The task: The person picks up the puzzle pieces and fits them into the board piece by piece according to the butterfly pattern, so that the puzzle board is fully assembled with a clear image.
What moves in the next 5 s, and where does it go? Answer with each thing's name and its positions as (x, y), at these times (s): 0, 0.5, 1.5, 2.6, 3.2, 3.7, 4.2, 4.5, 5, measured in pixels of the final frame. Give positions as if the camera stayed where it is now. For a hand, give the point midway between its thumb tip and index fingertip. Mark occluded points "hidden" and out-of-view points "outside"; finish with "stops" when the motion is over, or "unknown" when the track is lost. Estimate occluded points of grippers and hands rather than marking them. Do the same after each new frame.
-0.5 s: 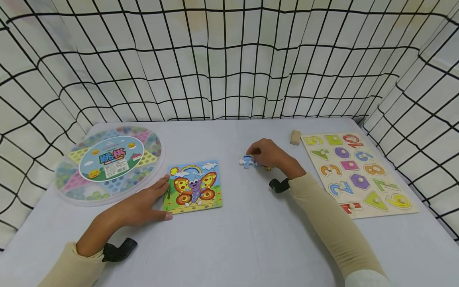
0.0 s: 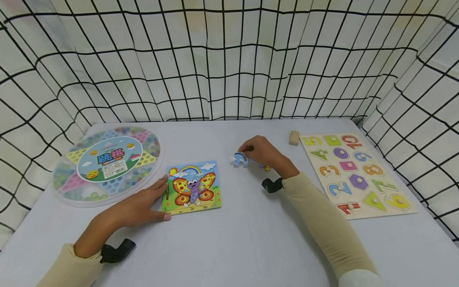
blue rainbow puzzle piece: (240, 160) (219, 160) (192, 169) (191, 172) stops
right hand: (232, 153) (213, 154) (186, 161) (183, 165) (183, 170) (184, 167) (207, 157) (222, 153) (243, 153)

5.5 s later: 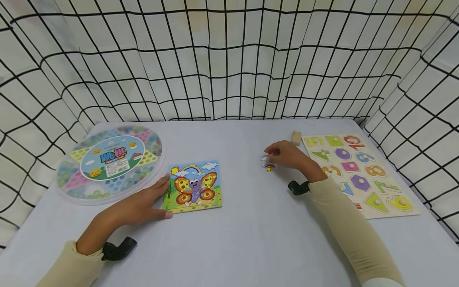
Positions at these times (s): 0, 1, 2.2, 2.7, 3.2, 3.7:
cloud and wing puzzle piece: (268, 163) (268, 162) (234, 163) (216, 166) (210, 166) (209, 168)
right hand: (257, 156) (260, 157) (224, 155) (207, 158) (201, 159) (198, 166)

